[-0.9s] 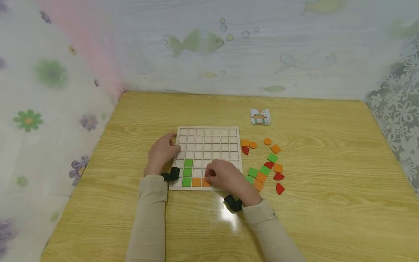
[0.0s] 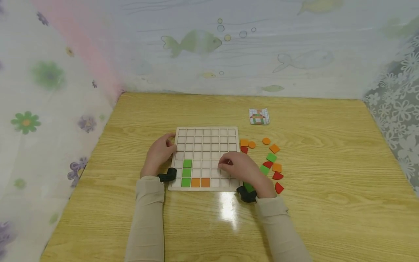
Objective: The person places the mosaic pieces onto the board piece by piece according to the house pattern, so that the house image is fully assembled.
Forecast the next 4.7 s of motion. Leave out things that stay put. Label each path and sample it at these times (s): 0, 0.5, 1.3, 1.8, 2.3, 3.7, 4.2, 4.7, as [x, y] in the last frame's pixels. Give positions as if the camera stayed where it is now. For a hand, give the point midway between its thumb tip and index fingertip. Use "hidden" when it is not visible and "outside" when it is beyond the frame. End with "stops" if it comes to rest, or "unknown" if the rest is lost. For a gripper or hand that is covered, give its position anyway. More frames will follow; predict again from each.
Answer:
green square tile: [272, 157] [272, 157] hidden hidden [271, 158] [263, 156] [248, 159] [229, 169]
right hand: [217, 167] [228, 162] [242, 155] [259, 150] [269, 152] [260, 154] [245, 156] [225, 165]

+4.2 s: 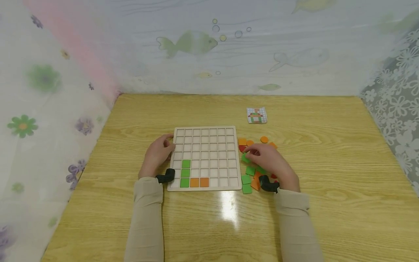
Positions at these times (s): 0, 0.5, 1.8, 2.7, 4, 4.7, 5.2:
green square tile: [246, 158] [227, 168] [214, 182] stops
green square tile: [250, 171] [250, 171] [250, 171] hidden [250, 170] [247, 166] [238, 166]
right hand: [243, 155] [223, 164] [211, 177] [227, 167] [247, 171] [243, 165] [235, 164]

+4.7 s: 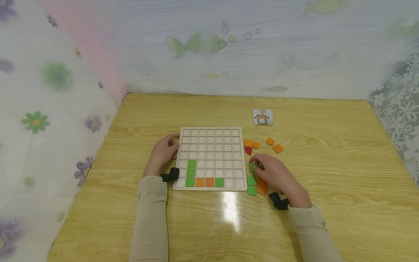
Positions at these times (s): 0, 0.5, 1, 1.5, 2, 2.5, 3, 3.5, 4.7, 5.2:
green square tile: [253, 167] [244, 167] [231, 168] [222, 169] [219, 172] stops
right hand: [249, 166] [241, 164] [228, 166] [220, 167] [217, 169] [217, 171] [222, 166] [230, 163] [262, 169] [262, 171]

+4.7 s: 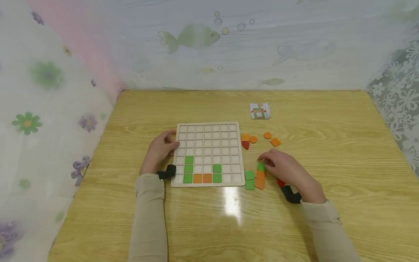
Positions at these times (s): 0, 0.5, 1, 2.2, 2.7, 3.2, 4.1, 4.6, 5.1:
green square tile: [261, 167] [261, 165] [260, 163] [244, 159] [229, 160] [220, 160] [217, 160] stops
right hand: [259, 164] [260, 166] [257, 164] [241, 160] [226, 158] [217, 157] [215, 158] [214, 156] [222, 156]

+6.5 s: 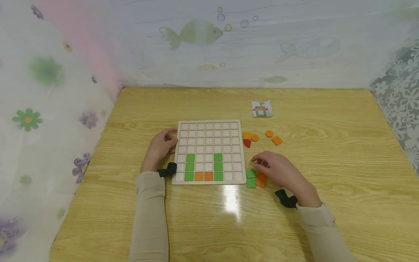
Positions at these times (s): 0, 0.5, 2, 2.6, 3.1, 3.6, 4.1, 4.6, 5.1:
orange square tile: [261, 182] [261, 182] [263, 181] [249, 167] [226, 161] [207, 153] [193, 148] stops
right hand: [250, 165] [260, 176] [259, 180] [244, 167] [222, 161] [203, 152] [191, 146] stops

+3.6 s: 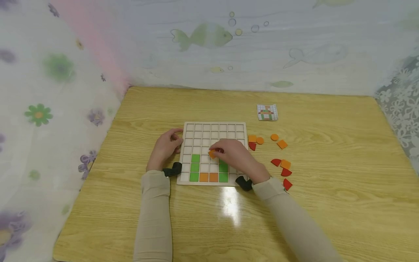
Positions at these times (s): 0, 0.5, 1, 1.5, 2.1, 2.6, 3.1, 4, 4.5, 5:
orange square tile: [213, 154] [199, 148] stops
right hand: [209, 152] [197, 147] [195, 148] [195, 146] [204, 149] [217, 150] [232, 155] [256, 172] [261, 176] [263, 176]

